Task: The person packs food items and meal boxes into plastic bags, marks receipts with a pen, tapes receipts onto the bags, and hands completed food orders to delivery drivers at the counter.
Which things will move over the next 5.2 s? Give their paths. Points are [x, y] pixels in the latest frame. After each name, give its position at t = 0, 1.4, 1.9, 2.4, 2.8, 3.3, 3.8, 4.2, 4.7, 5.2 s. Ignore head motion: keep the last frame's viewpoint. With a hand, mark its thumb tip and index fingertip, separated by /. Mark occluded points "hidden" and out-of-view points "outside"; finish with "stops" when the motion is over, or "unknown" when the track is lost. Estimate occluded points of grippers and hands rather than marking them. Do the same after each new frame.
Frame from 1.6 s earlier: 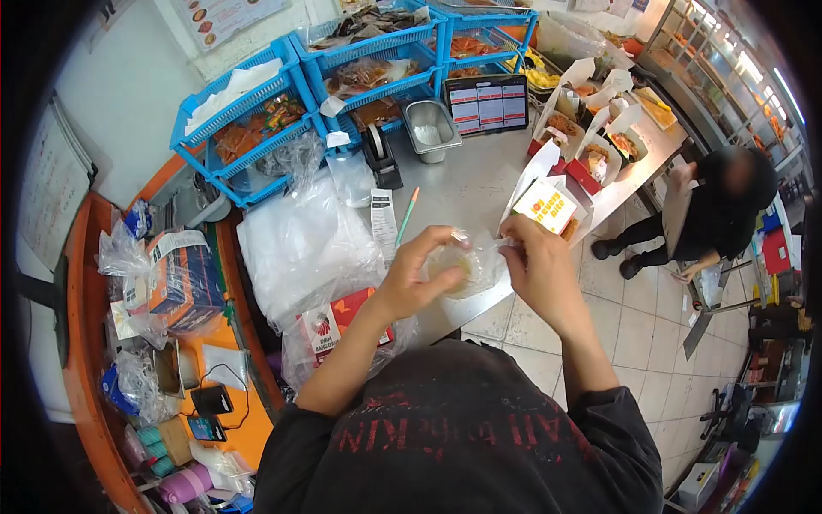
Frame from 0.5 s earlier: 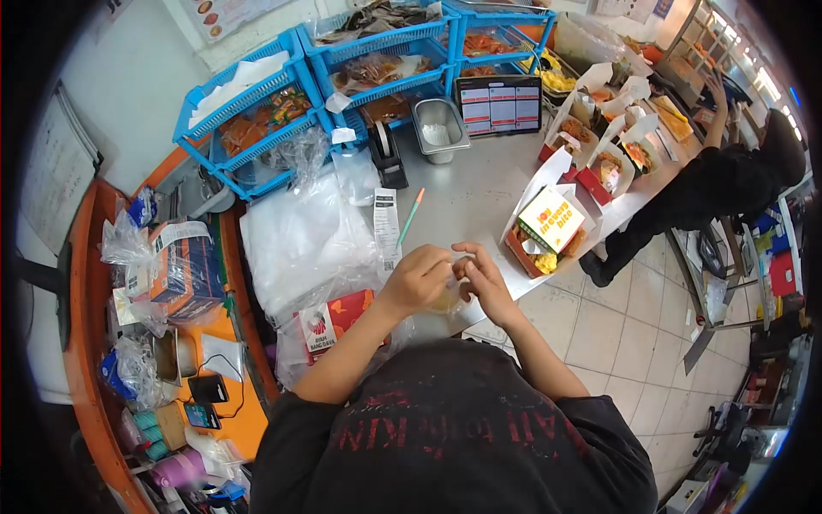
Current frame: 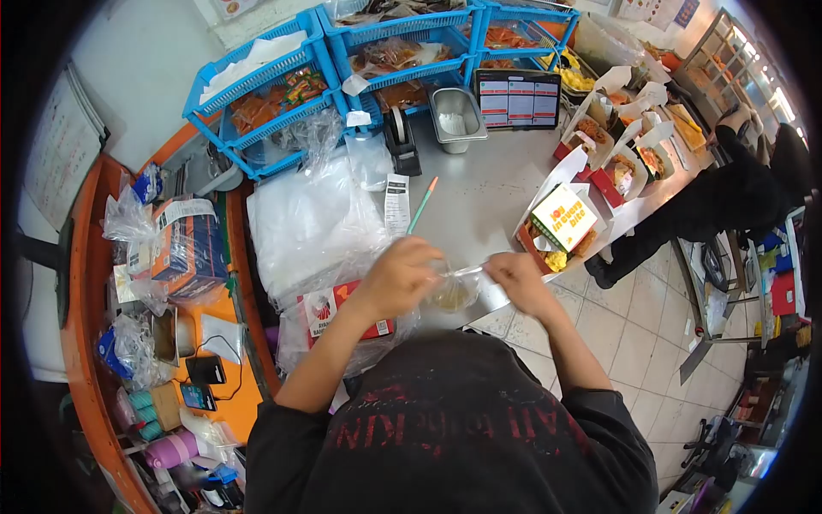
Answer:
plastic-wrapped cup of soup: [450, 294] [450, 283] [452, 284] [445, 284] [438, 290] [380, 294] [398, 323] [392, 289] [395, 279] [395, 279]
clear plastic carrier bag: [337, 321] [337, 321] [337, 321] [337, 321] [341, 323] [366, 319] [367, 317] [350, 300] [362, 289] [354, 282]
left hand: [430, 290]/[427, 285] [458, 264]/[450, 266] [439, 276]/[431, 275] [422, 260]/[432, 273] [375, 282]/[381, 263] [408, 274]/[414, 273] [429, 265]/[436, 258] [431, 260]/[443, 249] [402, 290]/[363, 242] [377, 285]/[353, 240]
right hand: [491, 267]/[501, 273] [468, 287]/[470, 284] [471, 267]/[472, 265] [473, 254]/[479, 277] [433, 313]/[433, 260] [383, 328]/[400, 297] [388, 302]/[391, 269] [384, 284]/[383, 260] [428, 288]/[446, 273] [434, 261]/[425, 246]

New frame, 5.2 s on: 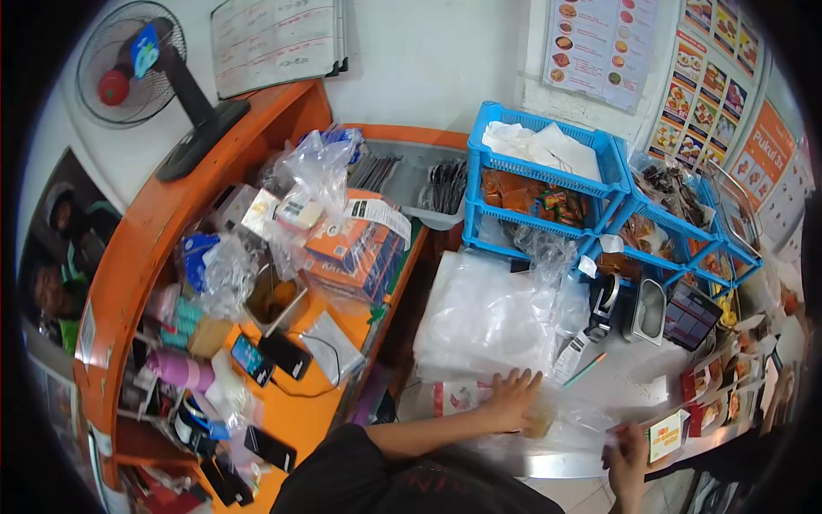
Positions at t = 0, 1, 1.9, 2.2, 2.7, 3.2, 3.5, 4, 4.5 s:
clear plastic carrier bag: [527, 418] [500, 383] [489, 407] [507, 410] [536, 433] [548, 440] [545, 431] [478, 427] [488, 420]
left hand: [528, 422]/[535, 376] [378, 167]/[372, 169] [447, 381]/[454, 371] [479, 394]/[506, 384] [478, 437]/[500, 424] [434, 445]/[460, 441] [472, 457]/[518, 438] [482, 451]/[514, 436] [489, 435]/[500, 432]
right hand: [608, 447]/[612, 436] [569, 409]/[574, 407] [506, 414]/[499, 396] [468, 368]/[476, 368] [569, 410]/[603, 370] [614, 431]/[634, 411] [508, 452]/[510, 444] [447, 381]/[451, 382] [491, 361]/[497, 362]

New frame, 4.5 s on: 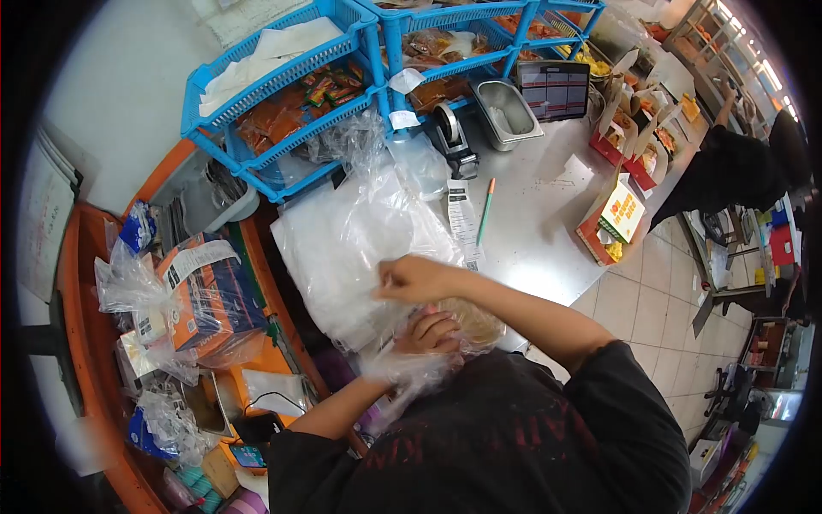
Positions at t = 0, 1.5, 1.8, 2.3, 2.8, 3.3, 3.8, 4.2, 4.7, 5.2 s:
plastic-wrapped cup of soup: [477, 326] [511, 341] [505, 300] [507, 286] stops
closed red meal box: hidden [436, 341] [435, 320] [447, 329] stops
clear plastic carrier bag: [434, 341] [451, 345] [449, 322] [451, 311] [459, 309] [453, 320] [457, 316] [460, 315] [458, 346] [475, 331]
left hand: [450, 348]/[456, 339] [404, 339]/[394, 337] [427, 327]/[417, 329] [450, 321]/[442, 320] [448, 323]/[442, 321] [441, 334]/[437, 327] [444, 327]/[437, 318] [447, 334]/[434, 323] [468, 360]/[461, 344] [467, 339]/[462, 321]
right hand: [379, 294]/[388, 285] [437, 283]/[420, 309] [526, 172]/[526, 171] [541, 122]/[554, 109] [514, 94]/[514, 95] [456, 151]/[464, 158] [495, 113]/[493, 116] [512, 99]/[513, 101] [464, 311]/[461, 305] [468, 322]/[455, 312]

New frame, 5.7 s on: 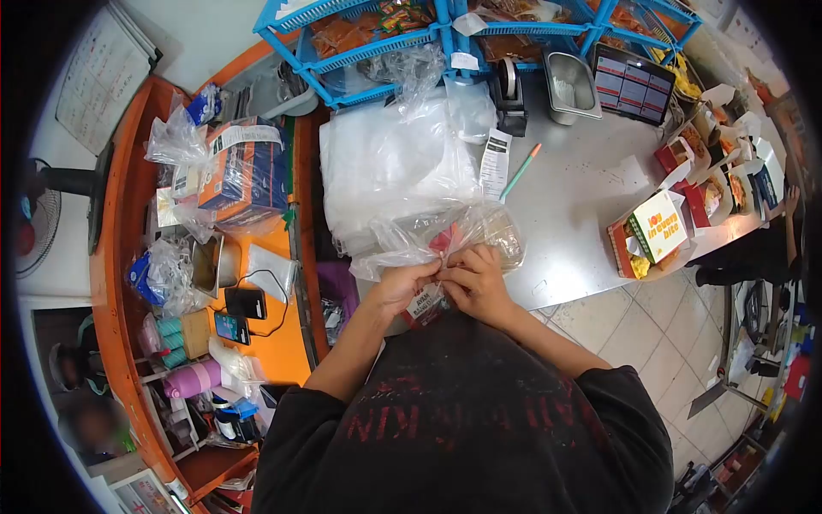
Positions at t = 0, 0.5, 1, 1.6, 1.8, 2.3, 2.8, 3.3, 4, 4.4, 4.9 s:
clear plastic carrier bag: [443, 251] [444, 251] [448, 254] [455, 254] [452, 252] [462, 254] [462, 254] [462, 254] [462, 254] [462, 254] [448, 265]
printed paper receipt: [495, 164] [495, 164] [495, 164] [495, 164] [495, 164] [485, 145] [506, 173] [460, 130] [430, 171] [539, 227] [461, 308]
strip of clear tape: hidden hidden hidden hidden hidden hidden hidden [512, 100] [480, 94] [553, 157] [469, 288]
left hand: [436, 261]/[441, 256] [438, 264]/[439, 255] [448, 282]/[447, 271] [450, 283]/[451, 265] [441, 279]/[447, 263] [418, 159]/[411, 141] [468, 146]/[455, 124] [459, 118]/[452, 103] [423, 172]/[355, 137] [438, 267]/[424, 217] [431, 275]/[432, 252]
right hand: [447, 285]/[445, 277] [446, 268]/[446, 269] [450, 269]/[456, 262] [472, 268]/[469, 260] [485, 259]/[483, 252] [491, 145]/[498, 139] [517, 116]/[524, 112] [514, 104]/[514, 109] [496, 119]/[485, 110] [561, 153]/[586, 79] [474, 284]/[491, 220]

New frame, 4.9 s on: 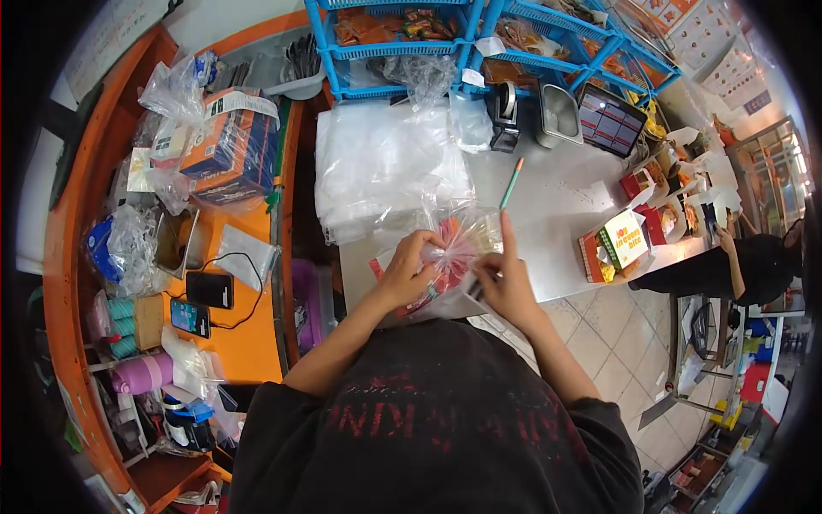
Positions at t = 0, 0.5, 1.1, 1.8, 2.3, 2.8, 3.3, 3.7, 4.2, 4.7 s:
plastic-wrapped cup of soup: [483, 239] [483, 239] [490, 235] [210, 71] hidden hidden hidden hidden hidden hidden
closed red meal box: [421, 266] [421, 266] [417, 267] [211, 160] [201, 147] [212, 141] stops
clear plastic carrier bag: [447, 257] [442, 252] [443, 253] [206, 132] [192, 139] [198, 135] stops
printed paper receipt: [462, 296] [447, 281] [480, 298] [219, 119] [221, 110] stops
green and orange pen: [511, 184] [511, 184] [511, 184] [511, 184] [501, 180] [637, 227] [614, 243] [642, 222] [512, 221] [510, 238]
white burger box with orange lettering: [623, 240] [623, 240] [623, 240] [623, 240] [623, 240] [621, 237] [531, 219] [532, 161] stops
printed paper receipt: hidden hidden hidden hidden hidden hidden [637, 226] [614, 249] [475, 223] [489, 234]
strip of clear tape: [478, 274] [453, 260] hidden hidden hidden hidden hidden hidden hidden hidden
left hand: [433, 264]/[437, 242] [443, 256]/[439, 245] [438, 258]/[439, 242] [159, 116]/[158, 115] [254, 109]/[215, 98] [537, 235]/[544, 211] [539, 232]/[520, 215] [534, 223]/[523, 195] [481, 234]/[489, 242] [485, 243]/[487, 216]
right hand: [481, 271]/[505, 212] [459, 255]/[479, 197] [458, 256]/[461, 251] [489, 225]/[492, 213] [508, 201]/[513, 194] [616, 261]/[641, 246] [598, 247]/[610, 244] [626, 221]/[631, 223] [489, 238]/[483, 239] [494, 262]/[500, 260]

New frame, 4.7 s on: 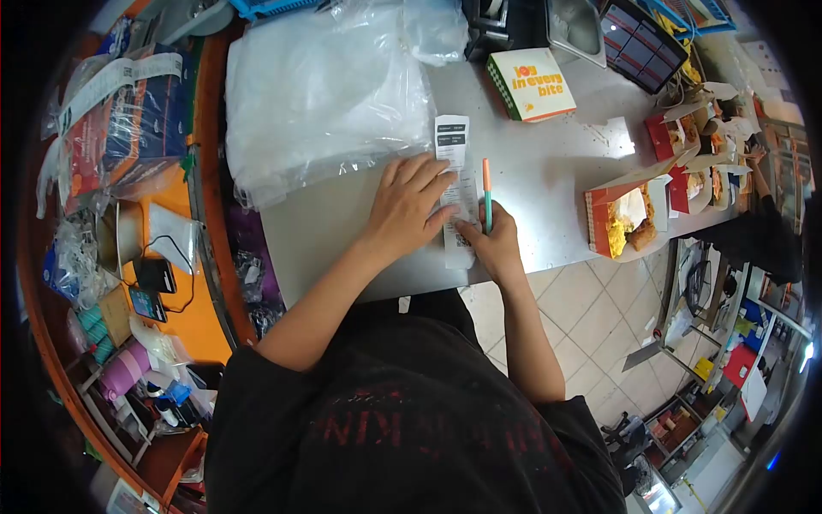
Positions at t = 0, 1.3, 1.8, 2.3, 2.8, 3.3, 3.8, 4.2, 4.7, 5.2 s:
green and orange pen: [487, 195] [508, 211] [520, 230] [674, 238] [616, 288] [500, 229] [491, 244] [499, 239] [494, 246] [491, 248]
printed paper receipt: [455, 190] [460, 183] [462, 185] [476, 189] [472, 189] [460, 186] [460, 185] [460, 184] [464, 176] [461, 175]
open red box of fried chicken and rice: [629, 216] [629, 216] [629, 216] [617, 216] [563, 169] stops
left hand: [447, 203]/[450, 165] [451, 226]/[460, 174] [453, 227]/[463, 174] [460, 225]/[466, 172] [458, 227]/[463, 171] [452, 232]/[463, 172] unknown
right hand: [463, 225]/[473, 220] [468, 191]/[472, 198] [498, 199]/[498, 203] [666, 239]/[660, 228] [615, 270]/[589, 244] [471, 204]/[475, 208] [468, 212]/[476, 219] [471, 217]/[479, 222] [463, 223]/[468, 226] [460, 225]/[468, 227]

